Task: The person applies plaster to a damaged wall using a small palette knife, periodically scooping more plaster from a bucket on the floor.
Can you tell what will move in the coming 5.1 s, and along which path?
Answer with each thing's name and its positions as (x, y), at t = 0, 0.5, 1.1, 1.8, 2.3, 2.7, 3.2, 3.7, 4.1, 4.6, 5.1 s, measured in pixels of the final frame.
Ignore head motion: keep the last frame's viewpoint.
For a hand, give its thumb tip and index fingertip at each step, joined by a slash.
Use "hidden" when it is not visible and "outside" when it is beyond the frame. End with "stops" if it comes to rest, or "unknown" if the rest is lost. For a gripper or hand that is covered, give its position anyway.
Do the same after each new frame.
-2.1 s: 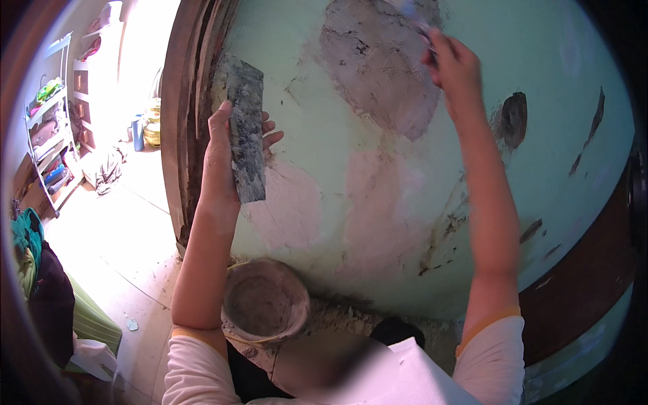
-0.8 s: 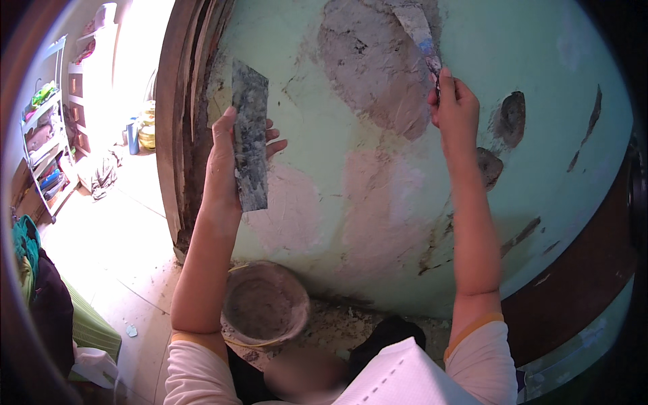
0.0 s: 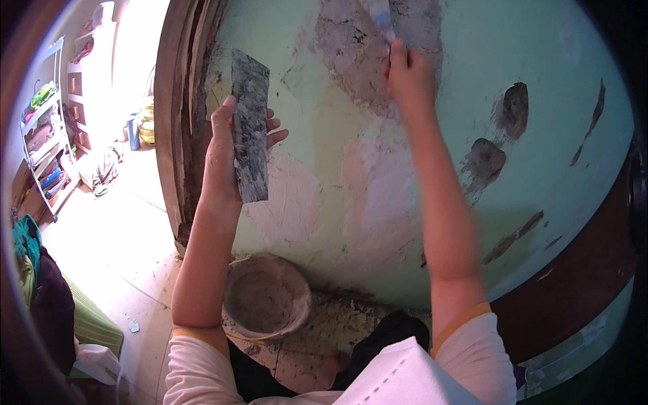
metal putty knife with blue label: (383, 20) (363, 32) (376, 54) (406, 17) (322, 213) (288, 293) (271, 288) (257, 292) (262, 287) (285, 230) (367, 27)
plaster-covered rectangular smoothing plate: (251, 127) (251, 127) (249, 127) (250, 127) (251, 164) hidden hidden hidden hidden (164, 145) (160, 139)
left hand: (226, 100)/(261, 106) (227, 99)/(260, 105) (227, 101)/(260, 110) (231, 101)/(261, 111) (224, 116)/(249, 127) (202, 166)/(223, 173) (193, 182)/(213, 187) (190, 183)/(209, 186) (188, 172)/(206, 175) (142, 133)/(166, 126) (125, 126)/(160, 110)
right hand: (394, 41)/(386, 63) (372, 49)/(361, 71) (389, 75)/(374, 97) (415, 41)/(402, 62) (395, 81)/(389, 86) (295, 288)/(300, 288) (274, 285)/(280, 288) (264, 290)/(270, 299) (276, 288)/(277, 294) (301, 249)/(300, 244) (382, 50)/(359, 56)

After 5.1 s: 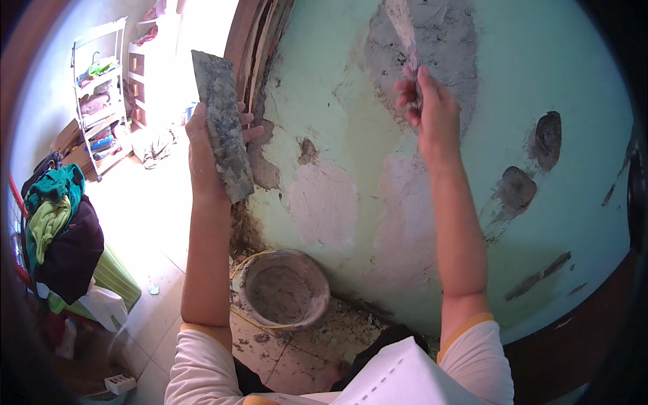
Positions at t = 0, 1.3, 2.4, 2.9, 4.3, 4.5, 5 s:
metal putty knife with blue label: (410, 51) (422, 60) (433, 57) (414, 77) (452, 49) (455, 53) (477, 43)
plaster-covered rectangular smoothing plate: (224, 125) (223, 132) (227, 135) (222, 136) (240, 139) (239, 139) (242, 145)
left hand: (195, 107)/(226, 101) (201, 113)/(232, 115) (207, 115)/(236, 120) (205, 113)/(231, 117) (222, 116)/(250, 125) (221, 118)/(249, 125) (229, 123)/(254, 129)
right hand: (422, 73)/(403, 77) (431, 70)/(419, 86) (440, 71)/(434, 89) (415, 92)/(418, 102) (453, 74)/(455, 52) (453, 90)/(455, 61) (483, 75)/(482, 47)

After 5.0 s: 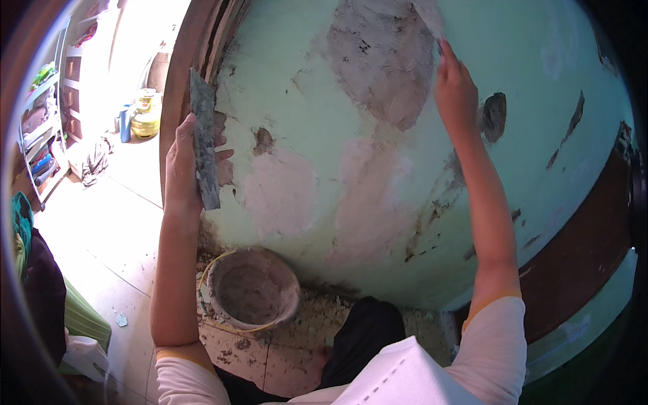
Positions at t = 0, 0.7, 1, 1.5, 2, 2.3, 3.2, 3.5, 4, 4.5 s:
metal putty knife with blue label: (437, 35) (388, 27) (382, 63) (368, 115) (407, 31) (420, 73) (413, 90) (409, 33) (381, 32) (375, 74)
plaster-covered rectangular smoothing plate: (205, 139) (213, 139) (205, 139) (229, 141) (225, 143) (222, 145) (228, 146) stops
left hand: (192, 114)/(214, 121) (198, 112)/(220, 121) (191, 111)/(214, 120) (216, 119)/(234, 126) (214, 122)/(232, 129) (210, 123)/(228, 131) (218, 123)/(236, 134) stops
right hand: (440, 63)/(443, 39) (392, 56)/(391, 36) (389, 88)/(390, 66) (375, 139)/(379, 112) (405, 56)/(410, 38) (419, 93)/(424, 72) (417, 113)/(421, 93) (410, 55)/(413, 36) (390, 55)/(390, 36) (384, 97)/(386, 76)

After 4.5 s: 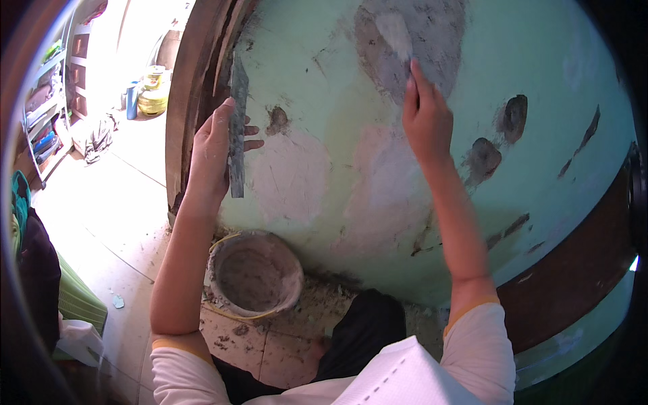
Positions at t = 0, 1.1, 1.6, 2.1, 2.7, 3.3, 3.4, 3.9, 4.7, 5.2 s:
metal putty knife with blue label: (407, 58) (392, 133) (278, 264) (254, 283) (260, 286) stops
plaster-covered rectangular smoothing plate: (238, 126) (251, 126) hidden hidden (272, 132) (270, 137) (277, 131) (291, 119) outside outside
left hand: (228, 98)/(246, 110) (239, 98)/(260, 110) unknown
right hand: (408, 84)/(411, 62) (392, 157)/(400, 135) (293, 264)/(292, 255) (260, 284)/(263, 278) (270, 170)/(283, 139) (306, 153)/(299, 143) (306, 155)/(312, 135) (310, 146)/(311, 128) outside outside

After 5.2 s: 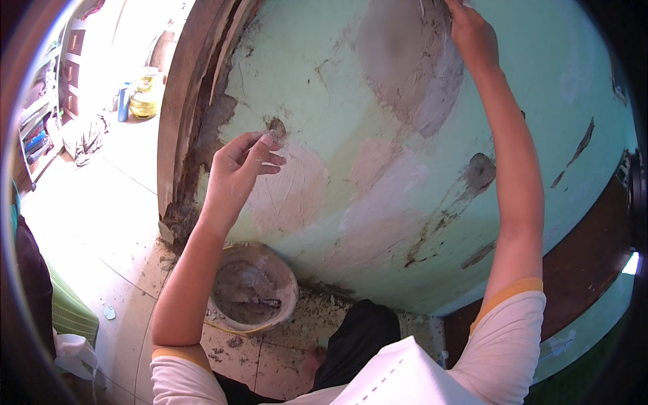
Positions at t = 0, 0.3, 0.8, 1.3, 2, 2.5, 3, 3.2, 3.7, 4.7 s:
plaster-covered rectangular smoothing plate: (440, 8) (435, 13) (440, 12) (424, 27) (430, 27) (418, 32) (405, 72) (407, 87) (409, 101) (422, 128)
left hand: (266, 137)/(274, 139) (261, 134)/(270, 136) (266, 130)/(276, 135) (257, 133)/(267, 138) (260, 130)/(270, 137) (256, 127)/(268, 133) (253, 135)/(266, 141) (258, 134)/(270, 139) (245, 128)/(259, 134) (260, 132)/(270, 136)
right hand: (457, 9)/outside (451, 30)/(439, 12) (459, 37)/(442, 13) (443, 47)/(426, 28) (436, 33)/(422, 18) (442, 55)/(425, 33) (431, 89)/(409, 68) (435, 104)/(415, 82) (428, 121)/(414, 98) (425, 136)/(421, 126)

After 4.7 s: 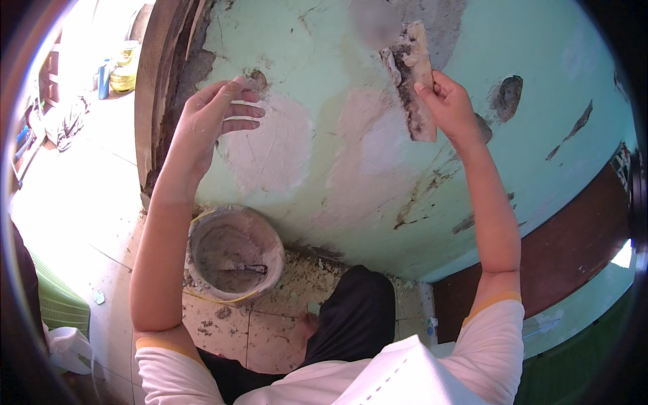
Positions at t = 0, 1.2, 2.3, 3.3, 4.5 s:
plaster-covered rectangular smoothing plate: (415, 81) (412, 58) (407, 50) (420, 23) outside
left hand: (238, 80)/(250, 86) (238, 86)/(250, 95) (244, 83)/(255, 91) (229, 73)/(243, 83) (222, 85)/(237, 90)
right hand: (418, 89)/(414, 79) (430, 81)/(425, 62) (408, 76)/(409, 57) (428, 40)/(424, 27) (428, 11)/outside

